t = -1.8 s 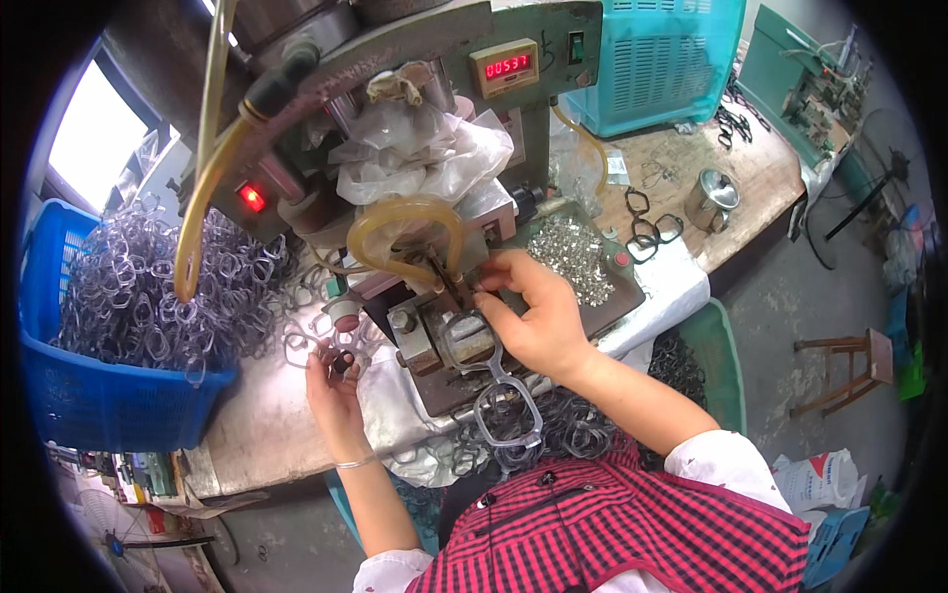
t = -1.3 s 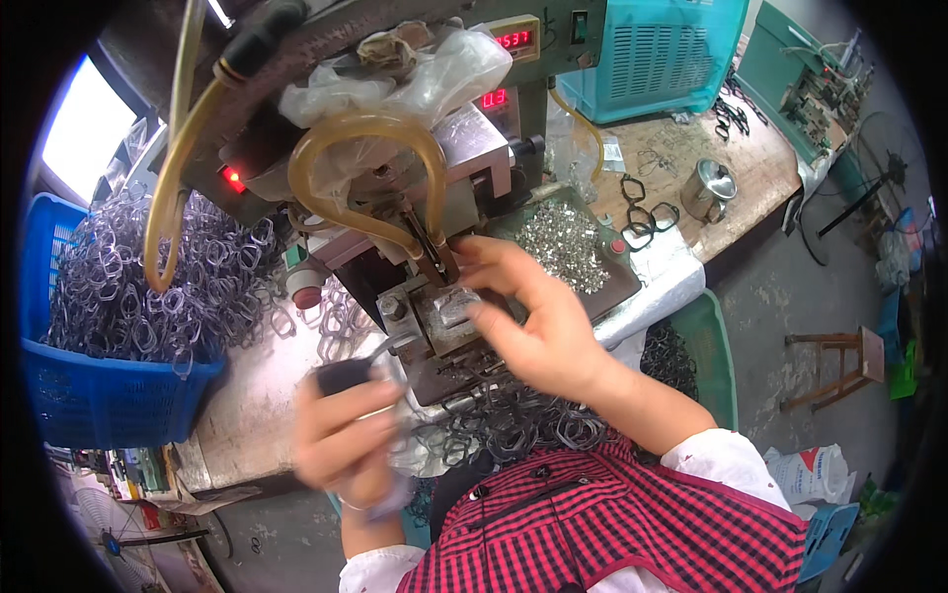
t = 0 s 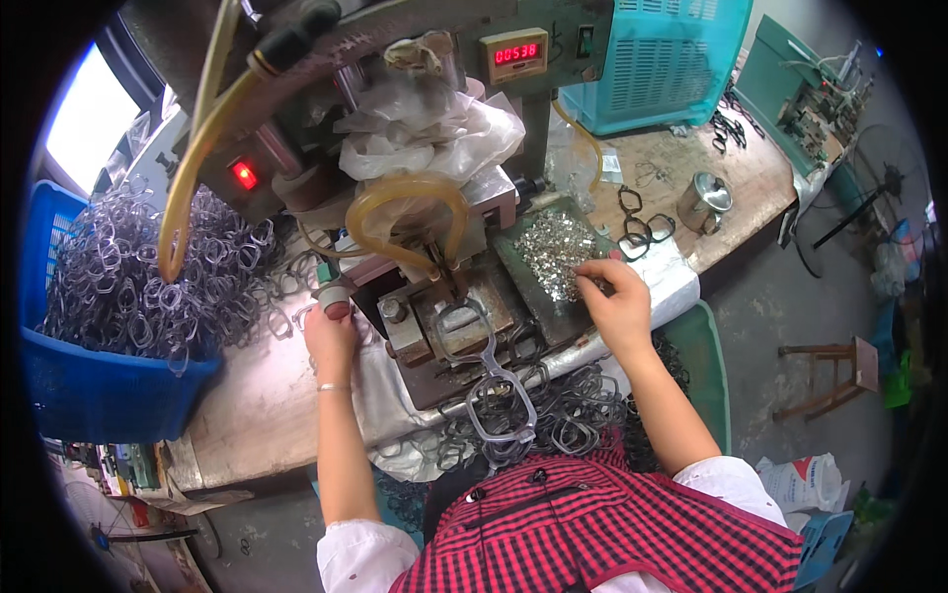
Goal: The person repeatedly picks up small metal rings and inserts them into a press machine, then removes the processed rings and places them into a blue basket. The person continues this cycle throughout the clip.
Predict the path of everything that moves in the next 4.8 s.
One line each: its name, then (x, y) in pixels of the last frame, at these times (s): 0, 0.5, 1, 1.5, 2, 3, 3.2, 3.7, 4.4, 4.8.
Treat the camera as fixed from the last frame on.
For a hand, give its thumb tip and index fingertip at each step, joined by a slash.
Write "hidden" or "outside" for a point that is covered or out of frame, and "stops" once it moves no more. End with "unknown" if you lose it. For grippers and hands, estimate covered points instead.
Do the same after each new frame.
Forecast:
translucent gray eyeglass frame: hidden (308, 330) (476, 389) (488, 371) (482, 364) hidden hidden hidden hidden hidden
translucent gray eyeglass frame: hidden hidden hidden hidden hidden (271, 388) (478, 391) (490, 375) stops
translucent gray eyeglass frame: hidden hidden hidden hidden hidden hidden hidden hidden (339, 339) (304, 347)
left hand: (342, 312)/(335, 308) (312, 333)/(309, 324) (471, 395)/(482, 381) (486, 385)/(494, 371) (310, 319)/(300, 298) (274, 411)/(274, 373) (459, 394)/(475, 378) (488, 381)/(504, 364) (346, 338)/(338, 337) (291, 344)/(294, 350)
right hand: (580, 281)/(579, 272) (470, 293)/(475, 252) (525, 278)/(523, 255) (558, 266)/(559, 259) (559, 273)/(559, 264) (465, 301)/(466, 243) (519, 285)/(509, 251) (564, 269)/(566, 263) (559, 268)/(560, 261) (551, 280)/(548, 269)

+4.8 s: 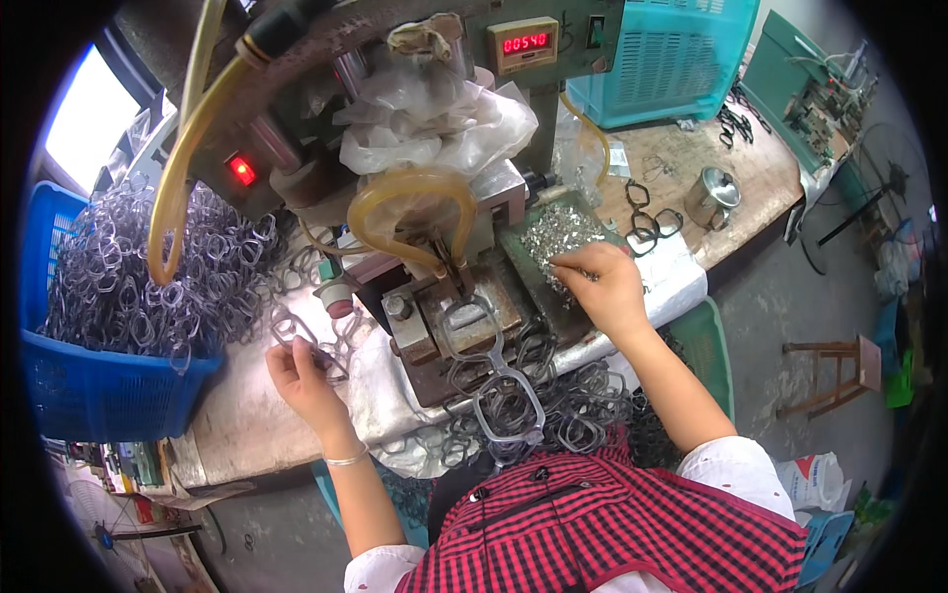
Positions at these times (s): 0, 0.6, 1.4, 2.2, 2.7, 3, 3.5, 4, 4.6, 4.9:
translucent gray eyeglass frame: (308, 342) (298, 312) (496, 371) (495, 364) (495, 364) (495, 364) hidden hidden hidden hidden
translucent gray eyeglass frame: hidden hidden hidden hidden (356, 340) (348, 355) (493, 378) (493, 363) stops
translucent gray eyeglass frame: hidden hidden hidden hidden hidden (336, 340) (336, 340) (336, 340) (298, 345) (291, 314)
left hand: (295, 339)/(299, 346) (284, 329)/(280, 297) (497, 381)/(507, 367) (337, 329)/(325, 339) (337, 330)/(331, 333) (360, 372)/(353, 355) (483, 394)/(499, 384) (472, 392)/(475, 376) (299, 345)/(300, 322) (300, 320)/(292, 332)
right hand: (559, 275)/(556, 264) (457, 292)/(471, 227) (559, 270)/(563, 257) (565, 251)/(563, 242) (495, 282)/(494, 242) (477, 289)/(486, 230) (552, 268)/(552, 244) (574, 254)/(573, 247) (601, 277)/(602, 267) (491, 275)/(490, 243)

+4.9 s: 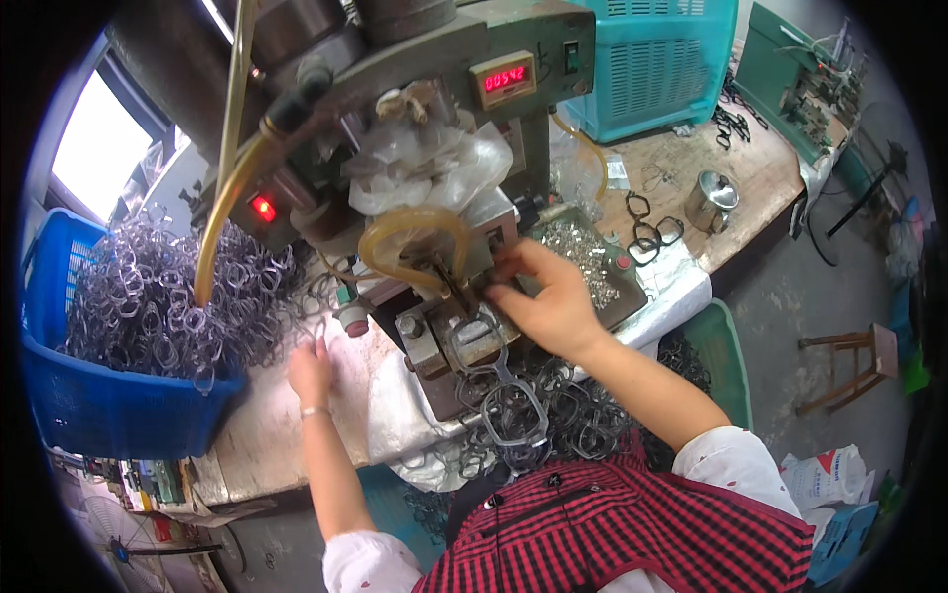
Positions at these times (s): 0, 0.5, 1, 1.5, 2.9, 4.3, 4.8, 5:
translucent gray eyeglass frame: (313, 338) (319, 402) (505, 381) (506, 377) hidden hidden hidden hidden
translucent gray eyeglass frame: hidden (351, 356) (351, 356) (351, 356) (353, 394) (503, 378) (503, 378) hidden
translucent gray eyeglass frame: hidden hidden hidden hidden hidden (326, 326) (340, 352) (349, 406)
left hand: (321, 343)/(314, 355) (321, 399)/(320, 370) (507, 392)/(519, 370) (376, 400)/(367, 379) (390, 378)/(384, 362) (335, 326)/(334, 328) (324, 362)/(328, 353) (341, 419)/(345, 408)
right hand: (497, 294)/(495, 265) (476, 312)/(482, 255) (577, 282)/(577, 269) (567, 276)/(568, 268) (494, 320)/(492, 263) (596, 301)/(596, 294) (482, 308)/(487, 276) (471, 311)/(476, 267)

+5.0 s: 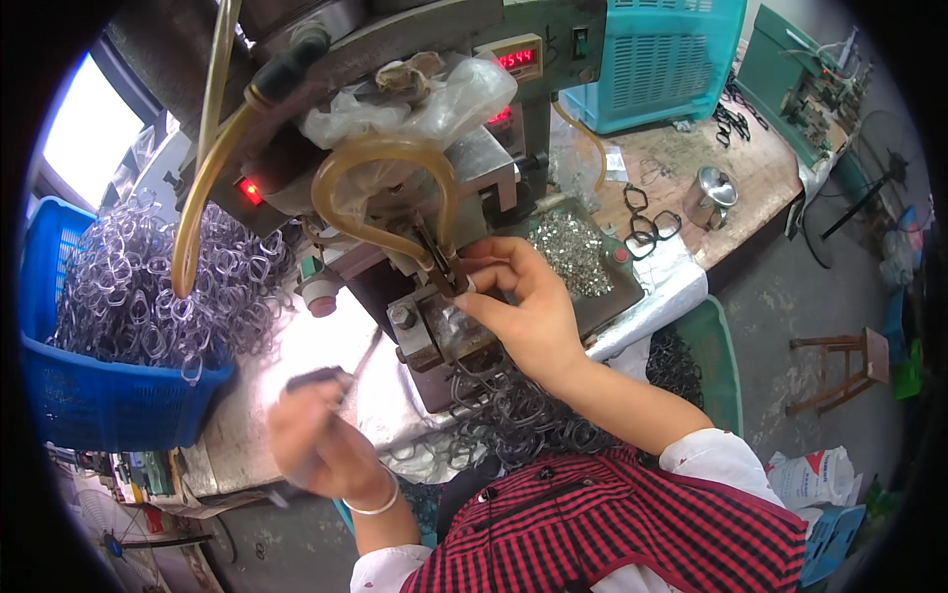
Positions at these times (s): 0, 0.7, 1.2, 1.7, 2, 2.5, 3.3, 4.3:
translucent gray eyeglass frame: (333, 403) (496, 374) (495, 371) (495, 371) (495, 371) hidden hidden hidden
translucent gray eyeglass frame: hidden hidden hidden (313, 360) (299, 388) (439, 412) (493, 367) (493, 367)
translucent gray eyeglass frame: hidden hidden hidden (347, 348) (347, 348) (347, 348) (347, 348) (320, 335)
pile of dark gray eyeglass frames: (526, 415) (526, 415) (526, 415) (526, 415) (526, 415) (526, 415) (550, 421) hidden
left hand: (325, 418)/(330, 406) (506, 390)/(506, 373) (327, 264)/(322, 255) (308, 359)/(304, 354) (278, 385)/(292, 371) (418, 382)/(453, 385) (473, 469)/(461, 454) (326, 337)/(330, 347)
right hand: (462, 302)/(467, 256) (569, 261)/(568, 253) (570, 265)/(567, 259) (515, 288)/(511, 275) (476, 295)/(478, 259) (509, 301)/(495, 265) (570, 252)/(571, 248) (478, 288)/(482, 249)

